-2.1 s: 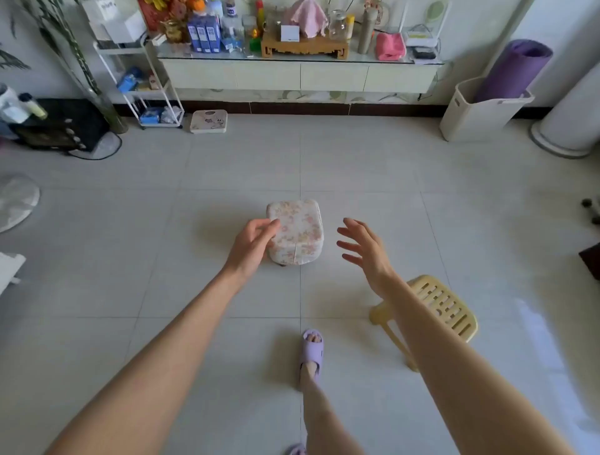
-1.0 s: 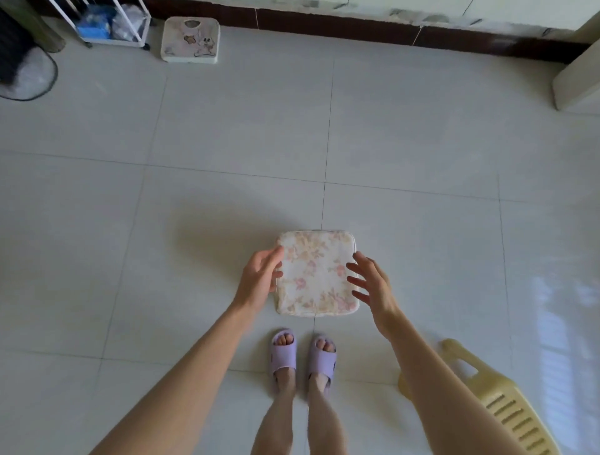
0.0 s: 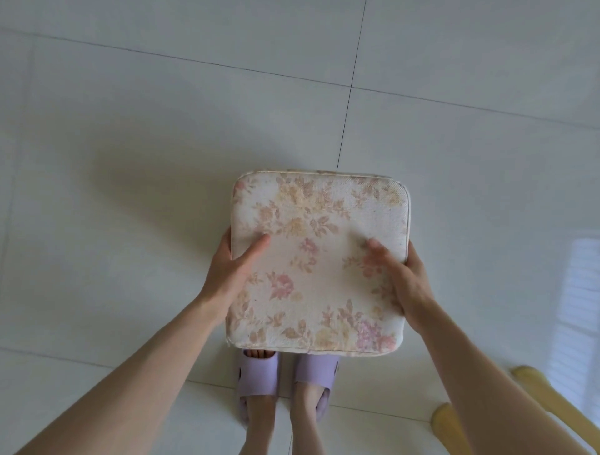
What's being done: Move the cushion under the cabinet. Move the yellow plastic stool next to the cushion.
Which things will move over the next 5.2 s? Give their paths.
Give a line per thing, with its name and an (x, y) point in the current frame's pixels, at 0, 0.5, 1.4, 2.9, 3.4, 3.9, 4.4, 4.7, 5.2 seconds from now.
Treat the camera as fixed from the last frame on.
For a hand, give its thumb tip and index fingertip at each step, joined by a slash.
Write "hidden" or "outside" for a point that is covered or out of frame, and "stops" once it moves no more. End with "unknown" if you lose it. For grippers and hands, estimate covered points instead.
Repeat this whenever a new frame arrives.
floral cushioned footstool: (319, 263) (312, 259) outside outside outside outside outside stops
left hand: (270, 234)/(254, 220) (251, 224)/(245, 219) outside outside outside outside outside outside unknown
right hand: (365, 239)/(377, 230) (359, 227)/(363, 225) outside outside outside outside outside outside unknown

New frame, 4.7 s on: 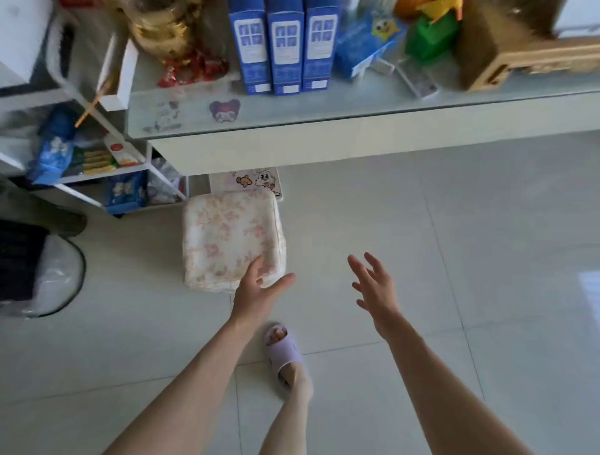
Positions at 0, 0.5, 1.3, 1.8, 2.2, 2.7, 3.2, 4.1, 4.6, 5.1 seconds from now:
left hand: (294, 272)/(266, 254) outside outside outside outside outside outside outside outside outside
right hand: (348, 254)/(362, 250) outside outside outside outside outside outside outside outside outside

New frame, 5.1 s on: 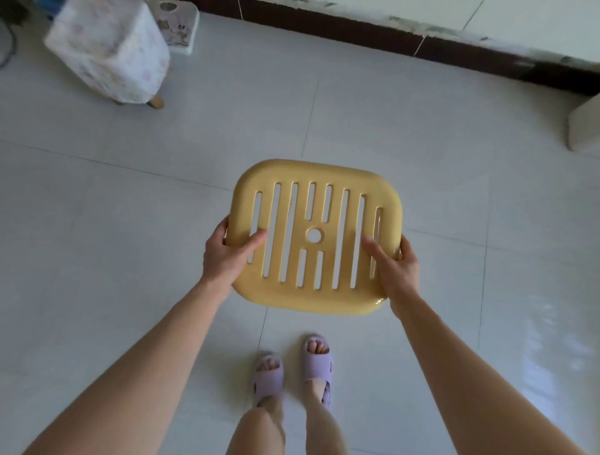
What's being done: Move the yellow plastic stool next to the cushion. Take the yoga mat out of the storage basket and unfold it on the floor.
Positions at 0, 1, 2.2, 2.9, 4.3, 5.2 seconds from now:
yellow plastic stool: (315, 235) (185, 39) (192, 32) (188, 25) outside hidden
left hand: (265, 228)/(246, 217) (144, 27)/(138, 32) (168, 30)/(162, 30) (168, 23)/(154, 30) outside unknown
right hand: (365, 237)/(381, 229) (221, 29)/(238, 37) (220, 35)/(234, 42) (217, 36)/(242, 46) outside unknown

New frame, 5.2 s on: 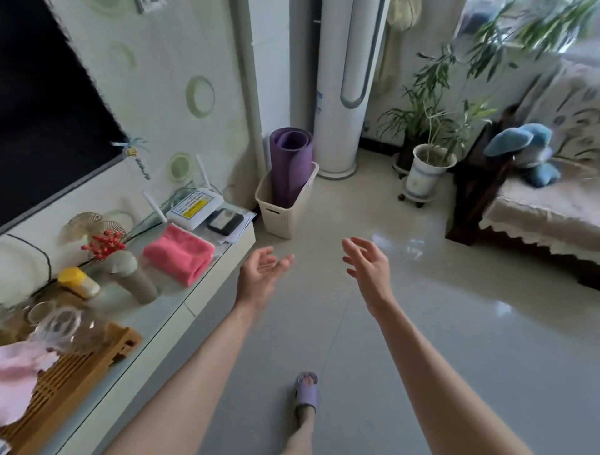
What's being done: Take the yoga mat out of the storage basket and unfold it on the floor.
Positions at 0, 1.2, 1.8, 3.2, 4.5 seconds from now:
purple yoga mat: (291, 166) (291, 166) (291, 166) (287, 164) (291, 111)
left hand: (294, 260)/(278, 250) (317, 99)/(307, 105) (293, 103)/(283, 113) (292, 148)/(286, 157) (308, 86)/(300, 91)
right hand: (342, 242)/(346, 239) (332, 88)/(332, 92) (303, 92)/(304, 96) (292, 132)/(287, 133) (307, 70)/(301, 72)

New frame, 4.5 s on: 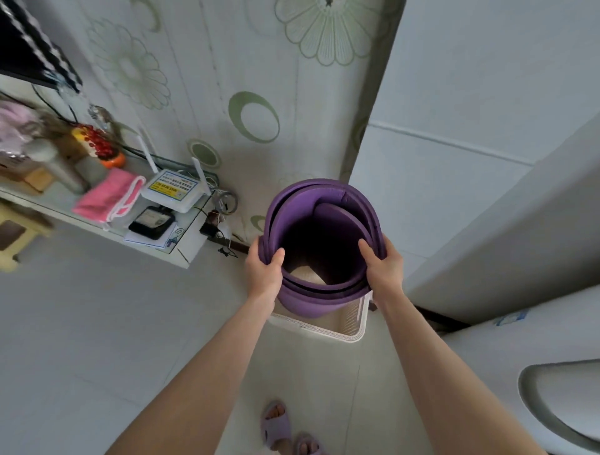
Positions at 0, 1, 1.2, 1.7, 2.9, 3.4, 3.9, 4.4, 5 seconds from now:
purple yoga mat: (322, 248) (36, 450) outside outside outside outside outside outside outside
left hand: (279, 250)/(268, 237) outside outside unknown
right hand: (360, 241)/(367, 231) (34, 442)/(52, 396) outside outside unknown

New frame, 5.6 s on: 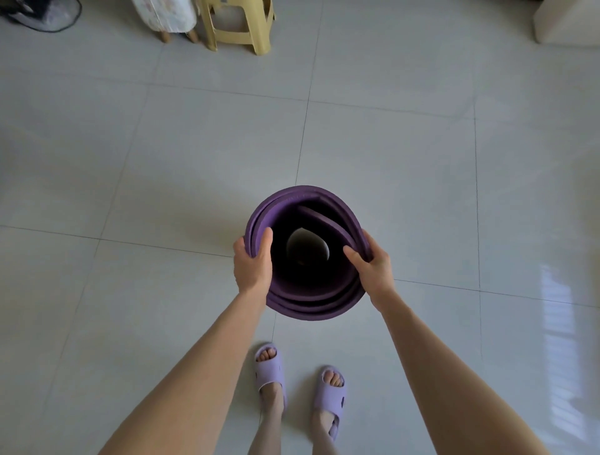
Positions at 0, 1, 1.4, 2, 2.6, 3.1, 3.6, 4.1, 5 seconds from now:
purple yoga mat: (306, 252) (311, 318) (308, 310) (294, 245) (297, 259) (302, 268) (313, 271) (306, 269) (296, 258)
left hand: (267, 228)/(254, 239) (273, 268)/(286, 299) (275, 288)/(279, 303) (273, 270)/(269, 263) (285, 287)/(277, 286) (289, 289)/(277, 287) (290, 270)/(274, 273) (289, 278)/(262, 274) (328, 313)/(332, 274)
right hand: (344, 248)/(346, 230) (322, 264)/(330, 294) (324, 277)/(327, 295) (314, 272)/(319, 260) (315, 292)/(316, 296) (324, 293)/(326, 297) (340, 271)/(353, 275) (338, 280)/(352, 280) (348, 282)/(359, 283)

